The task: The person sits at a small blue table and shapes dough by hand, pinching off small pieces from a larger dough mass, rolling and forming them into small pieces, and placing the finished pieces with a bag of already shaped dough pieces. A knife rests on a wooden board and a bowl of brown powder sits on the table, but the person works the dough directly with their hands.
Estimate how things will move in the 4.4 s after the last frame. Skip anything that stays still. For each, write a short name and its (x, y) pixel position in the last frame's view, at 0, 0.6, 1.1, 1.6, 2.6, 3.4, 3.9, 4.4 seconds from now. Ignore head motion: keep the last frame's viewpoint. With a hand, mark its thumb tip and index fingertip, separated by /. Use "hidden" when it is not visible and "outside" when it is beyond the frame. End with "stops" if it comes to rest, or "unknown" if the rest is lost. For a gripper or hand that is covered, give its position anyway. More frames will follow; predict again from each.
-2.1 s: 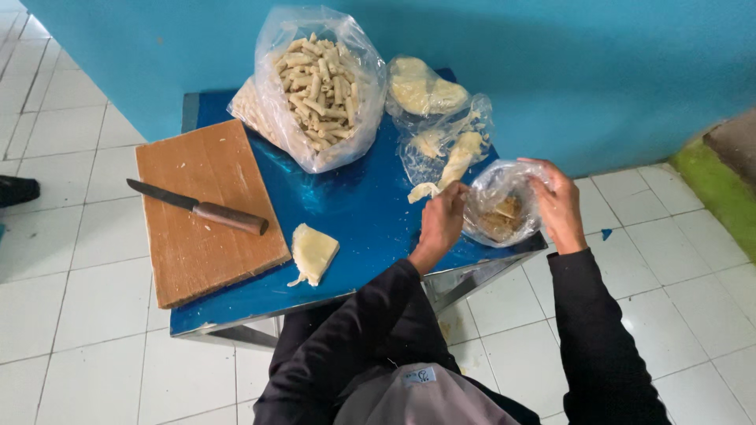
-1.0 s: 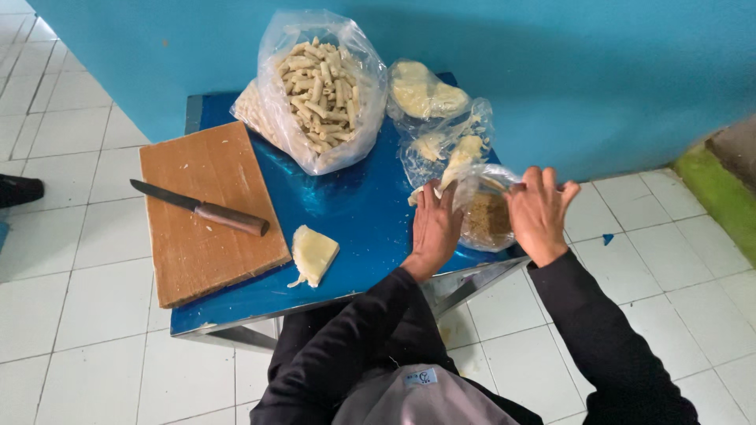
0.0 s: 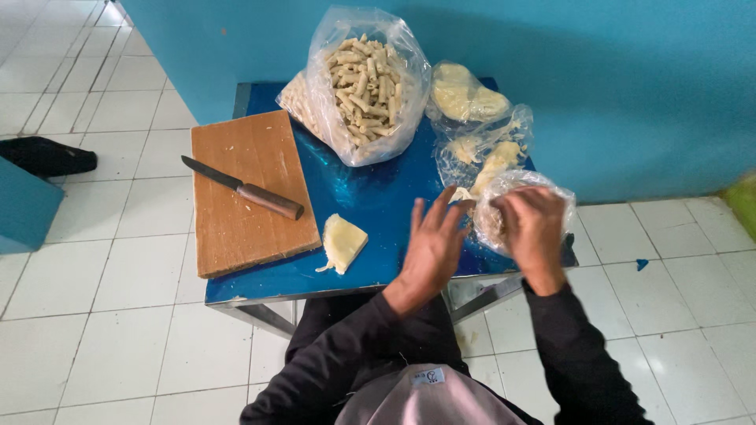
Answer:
stack of pale dough sheets: (343, 242) (332, 240) (434, 199) (391, 204) (352, 233) (342, 247) (339, 232) (329, 236)
thin dough wrapper: hidden hidden hidden hidden hidden (407, 212) (390, 242) (398, 241)
left hand: (459, 228)/(472, 198) (322, 254)/(317, 234) (308, 257)/(309, 244) (340, 255)/(334, 235) (345, 239)/(356, 216) (343, 238)/(328, 224) (341, 234)/(324, 207) (370, 268)/(377, 244)
right hand: (495, 200)/(495, 198) (329, 248)/(340, 218) (427, 206)/(430, 182) (394, 206)/(396, 186) (361, 247)/(365, 232) (423, 202)/(416, 200) (407, 232)/(402, 222) (415, 228)/(416, 220)

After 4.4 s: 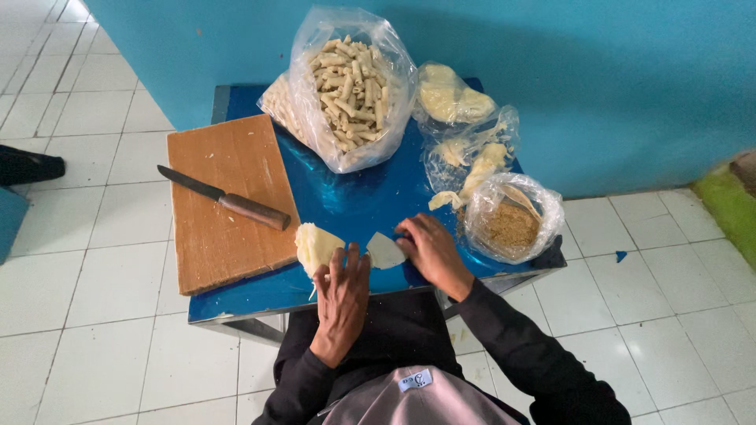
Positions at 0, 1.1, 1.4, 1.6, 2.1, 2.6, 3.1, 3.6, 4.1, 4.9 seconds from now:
left hand: (358, 279)/(364, 255) (360, 274)/(365, 255) (353, 273)/(359, 256) (360, 281)/(369, 254) (356, 267)/(355, 261) (371, 282)/(375, 254) (376, 271)/(368, 256) (366, 263)/(362, 258) (371, 260)/(370, 252) (381, 265)/(382, 254)
right hand: (401, 237)/(402, 229) (421, 207)/(398, 208) (401, 238)/(384, 234) (403, 241)/(379, 237) (398, 239)/(390, 224) (404, 250)/(378, 231) (469, 215)/(455, 208) (493, 238)/(494, 235) (389, 250)/(391, 248) (427, 264)/(404, 250)

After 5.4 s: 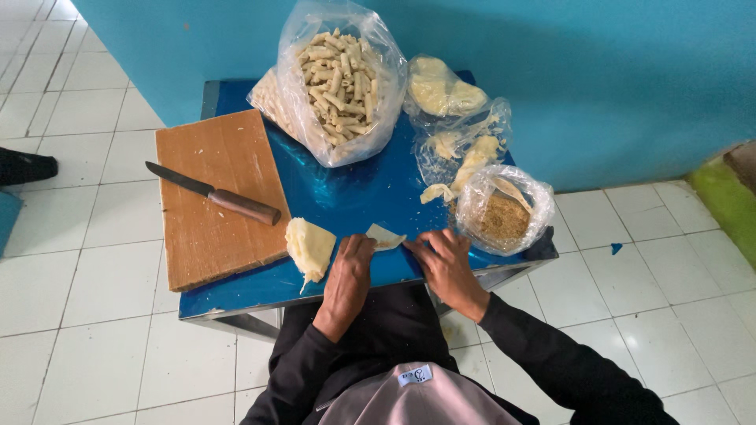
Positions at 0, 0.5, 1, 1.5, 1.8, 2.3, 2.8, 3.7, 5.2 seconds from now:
stack of pale dough sheets: (310, 247) (310, 247) (310, 247) (310, 247) (310, 247) (310, 247) (310, 247) (317, 246) (325, 254)
thin dough wrapper: (384, 238) (381, 241) (379, 236) (379, 241) (379, 238) (378, 236) (378, 232) (364, 230) hidden
left hand: (365, 257)/(374, 243) (375, 257)/(378, 247) (374, 250)/(376, 243) (376, 252)/(374, 244) (378, 243)/(374, 245) (368, 244)/(371, 239) (364, 247)/(369, 235) (301, 251)/(293, 238) (327, 241)/(312, 240)
right hand: (419, 260)/(404, 244) (394, 257)/(390, 239) (391, 239)/(392, 239) (387, 248)/(385, 241) (385, 251)/(383, 242) (385, 246)/(384, 239) (388, 240)/(383, 231) (385, 238)/(365, 224) (339, 232)/(338, 237)

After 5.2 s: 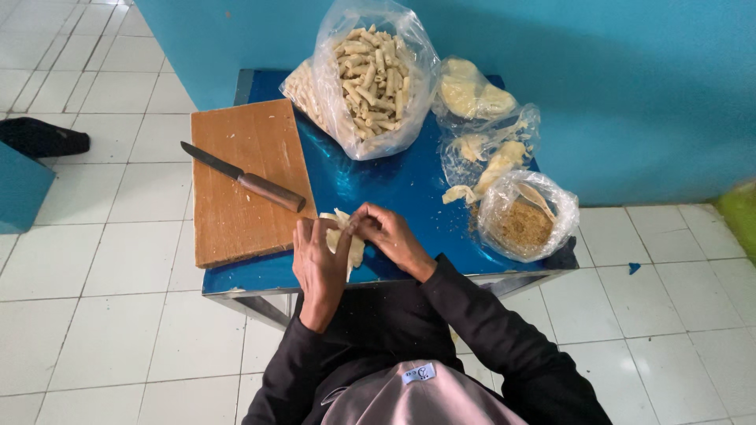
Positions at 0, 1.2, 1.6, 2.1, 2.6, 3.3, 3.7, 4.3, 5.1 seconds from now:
stack of pale dough sheets: (344, 240) (354, 259) stops
thin dough wrapper: (343, 220) (419, 226) (449, 261) (449, 261) (449, 261) (449, 261) (449, 261) (449, 261) (437, 263)
wooden cutting board: (253, 183) (247, 170) (255, 177) (265, 192) (246, 172) (256, 167) stops
large plastic bag of dough rolls: (374, 78) (374, 78) (374, 78) (401, 97) (418, 75) (422, 85) stops
left hand: (345, 230)/(330, 228) (264, 246)/(230, 220) (225, 237)/(176, 227) (240, 251)/(205, 231) (222, 238)/(180, 215) (385, 285)/(389, 258) (407, 298)/(410, 268) (389, 298)/(392, 262) (412, 298)/(409, 270)
right hand: (357, 223)/(355, 228) (412, 241)/(414, 237) (453, 83)/(454, 78) (470, 48)/(453, 59) (531, 10)/(512, 14) (502, 220)/(481, 214) (531, 196)/(505, 187) (501, 180)/(480, 181) (449, 253)/(420, 241)

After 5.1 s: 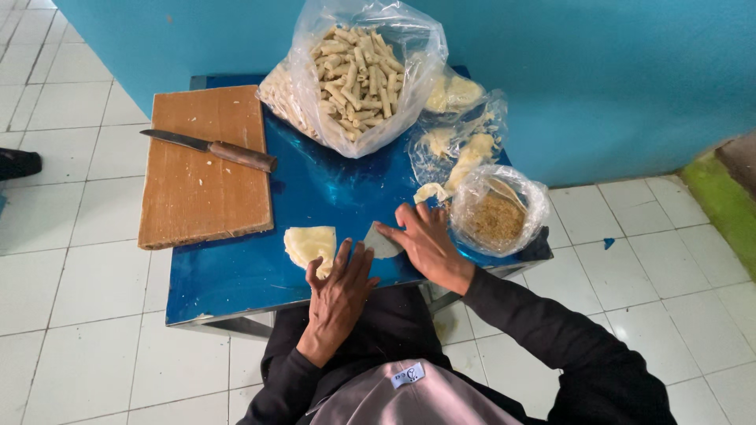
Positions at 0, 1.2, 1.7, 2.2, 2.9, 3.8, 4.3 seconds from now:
left hand: (373, 279)/(368, 253) (352, 249)/(354, 234) (355, 245)/(350, 241) (355, 248)/(350, 245) (349, 249)/(348, 237) (377, 243)/(369, 228) (384, 258)/(374, 232)
right hand: (406, 234)/(378, 225) (489, 228)/(488, 220) (398, 228)/(402, 226) (407, 243)/(374, 232) (414, 239)/(399, 232) (397, 233)/(404, 232) (399, 239)/(404, 228)

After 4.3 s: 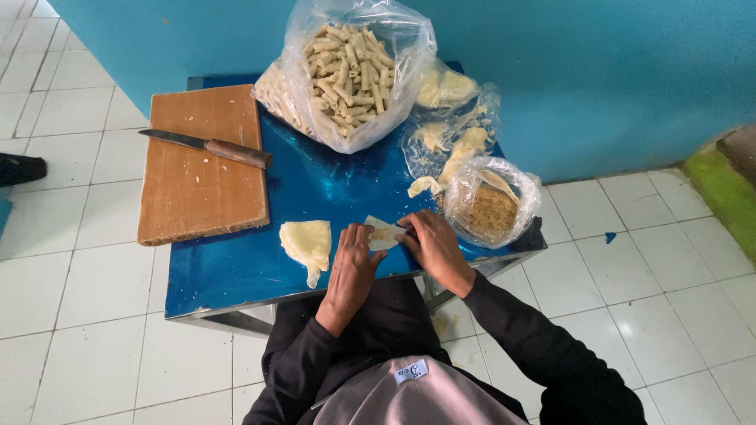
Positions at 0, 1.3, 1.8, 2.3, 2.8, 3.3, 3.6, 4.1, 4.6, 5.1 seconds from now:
thin dough wrapper: (383, 234) (376, 228) (375, 226) (373, 226) (375, 226) (373, 222) (366, 218) (366, 140) hidden hidden
left hand: (384, 255)/(373, 229) (364, 236)/(373, 228) (374, 233)/(371, 231) (370, 233)/(368, 234) (369, 237)/(369, 226) (364, 240)/(367, 221) (309, 238)/(297, 225) (300, 237)/(287, 232) (296, 228)/(294, 228) (290, 238)/(269, 230)
right hand: (399, 235)/(403, 224) (390, 239)/(380, 229) (383, 238)/(382, 230) (381, 238)/(381, 231) (383, 232)/(383, 225) (389, 229)/(376, 219) (381, 224)/(369, 213) (382, 152)/(375, 133) (320, 234)/(325, 231) (390, 186)/(388, 187)

